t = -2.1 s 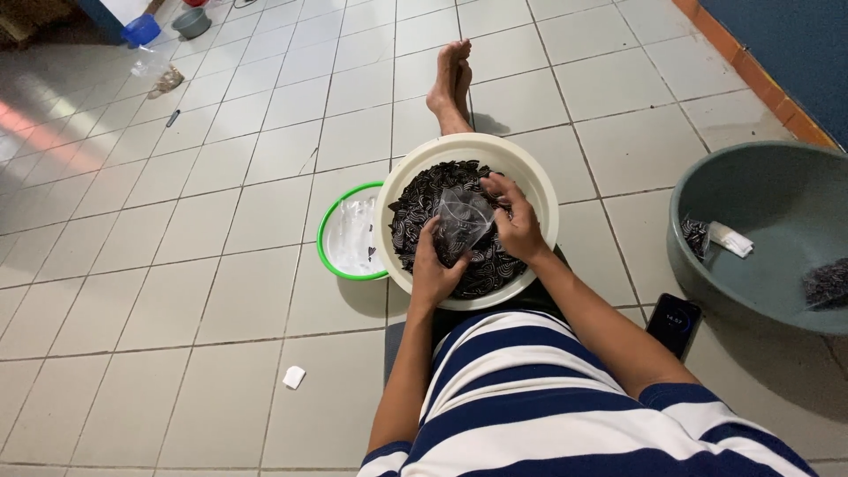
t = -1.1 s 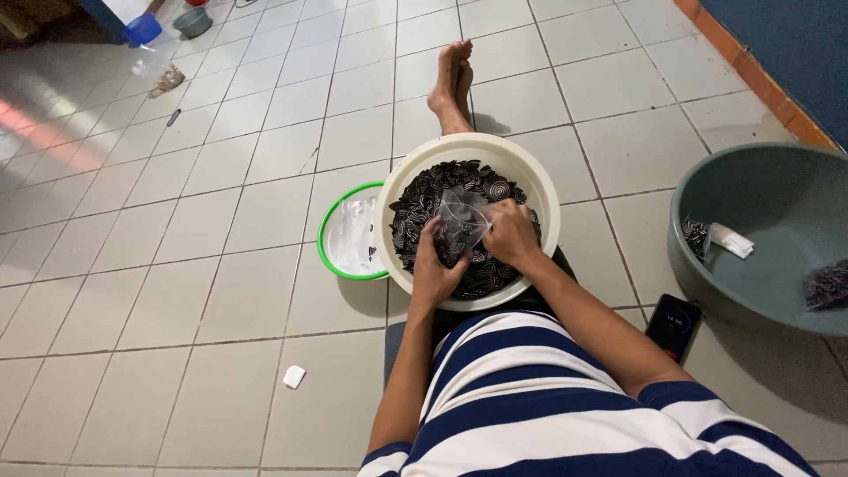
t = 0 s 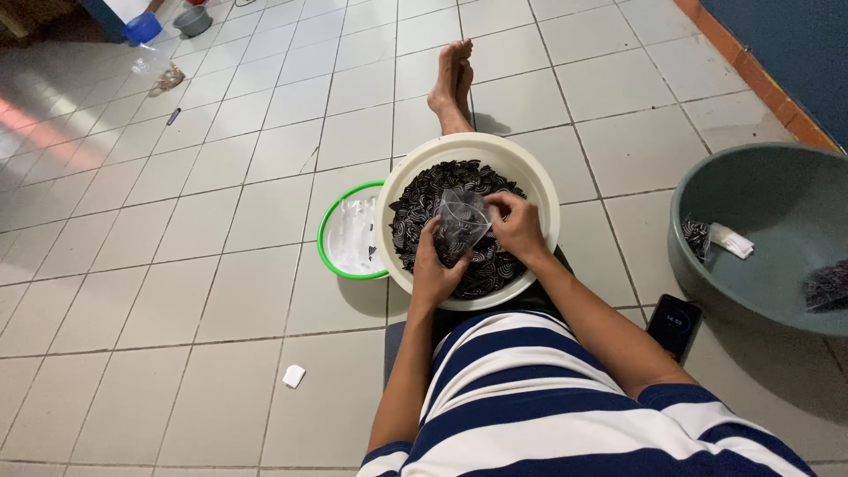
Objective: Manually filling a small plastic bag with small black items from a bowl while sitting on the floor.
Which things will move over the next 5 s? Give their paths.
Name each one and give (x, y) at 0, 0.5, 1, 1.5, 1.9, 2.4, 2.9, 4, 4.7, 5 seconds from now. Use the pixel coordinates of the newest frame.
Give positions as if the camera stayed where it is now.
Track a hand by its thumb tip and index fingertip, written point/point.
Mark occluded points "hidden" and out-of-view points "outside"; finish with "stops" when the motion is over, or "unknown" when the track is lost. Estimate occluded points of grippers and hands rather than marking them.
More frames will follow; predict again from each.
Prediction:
right hand: (494, 207)/(484, 201) (499, 211)/(474, 194) (501, 229)/(504, 220) (493, 204)/(497, 199) (495, 201)/(484, 191) (495, 218)/(478, 183) (500, 230)/(512, 208) (495, 208)/(489, 202) (473, 170)/(466, 159) (519, 202)/(540, 159)

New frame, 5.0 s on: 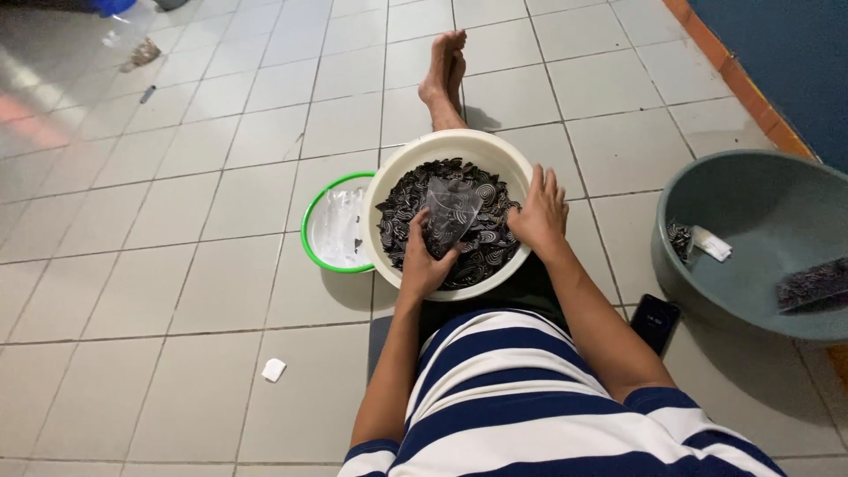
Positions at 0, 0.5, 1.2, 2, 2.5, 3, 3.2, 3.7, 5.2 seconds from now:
cream plastic bowl of black pieces: (452, 215) (457, 237) (446, 231) stops
right hand: (515, 208)/(536, 166) (531, 222)/(527, 186) (507, 240)/(506, 232) (473, 189)/(476, 187) (500, 173)/(482, 168) (490, 222)/(500, 223) (490, 215)/(494, 216) (479, 189)/(462, 187) (481, 221)/(485, 214)

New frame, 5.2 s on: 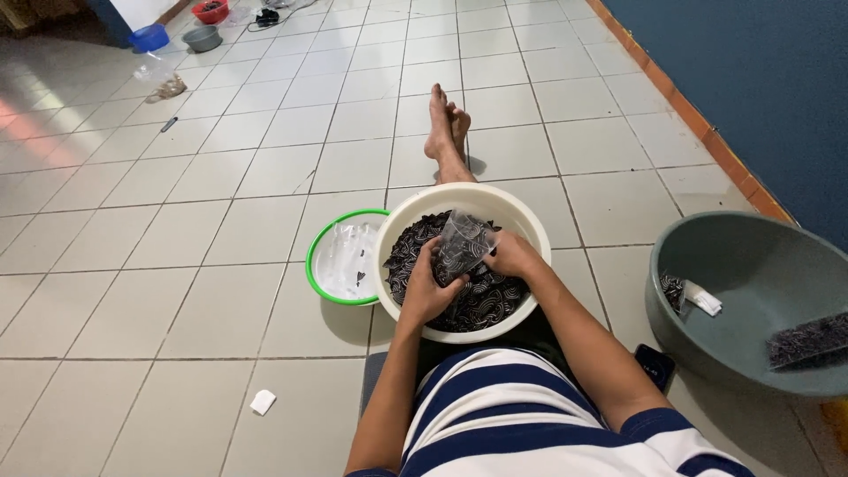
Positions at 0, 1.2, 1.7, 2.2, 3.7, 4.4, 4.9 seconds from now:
right hand: (482, 256)/(485, 250) (499, 222)/(482, 207) (490, 257)/(489, 252) (488, 231)/(485, 233) (489, 219)/(495, 211) (488, 226)/(490, 223) (498, 221)/(488, 215)

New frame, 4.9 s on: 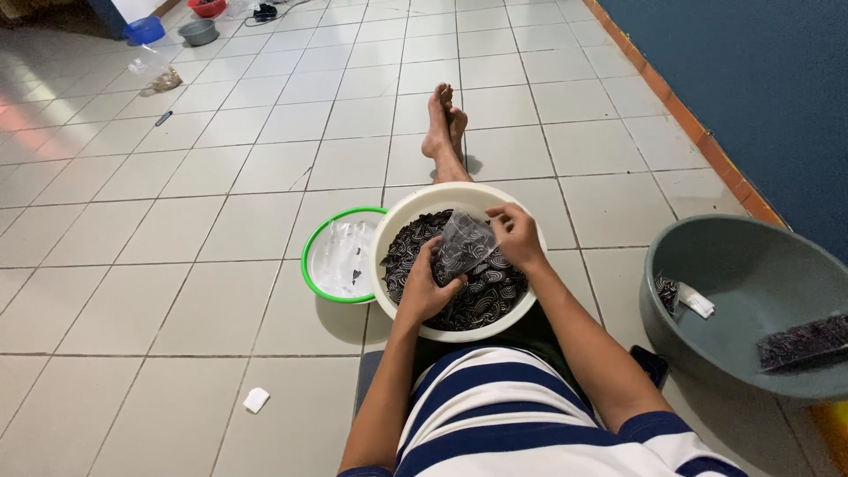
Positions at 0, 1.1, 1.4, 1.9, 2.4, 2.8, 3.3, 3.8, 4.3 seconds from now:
right hand: (495, 221)/(486, 214) (481, 249)/(476, 243) (489, 224)/(474, 221) (501, 222)/(482, 210) (483, 260)/(487, 254) (479, 255)/(479, 254) (491, 229)/(474, 217) (494, 231)/(482, 214) (479, 258)/(482, 257)

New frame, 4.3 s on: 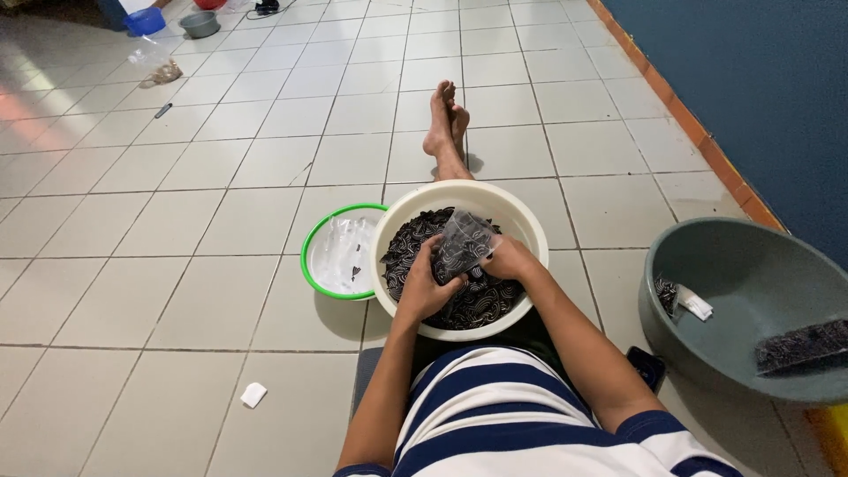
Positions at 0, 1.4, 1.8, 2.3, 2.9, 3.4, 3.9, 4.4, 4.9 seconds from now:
right hand: (480, 256)/(483, 255) (480, 228)/(478, 221) (477, 262)/(481, 256) (471, 267)/(466, 247) (479, 250)/(476, 244) (491, 223)/(474, 219) (477, 252)/(474, 239) (475, 259)/(469, 245) (476, 261)/(470, 254)

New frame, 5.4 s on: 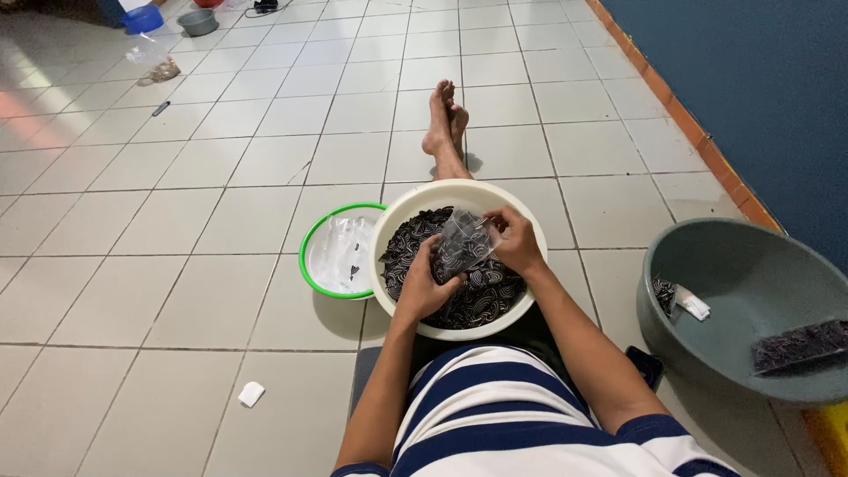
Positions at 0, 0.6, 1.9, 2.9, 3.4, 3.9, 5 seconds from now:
right hand: (489, 226)/(483, 218) (497, 218)/(491, 213) (483, 244)/(478, 238) (505, 224)/(494, 204) (474, 265)/(477, 253) (470, 265)/(465, 249) (470, 270)/(465, 246)

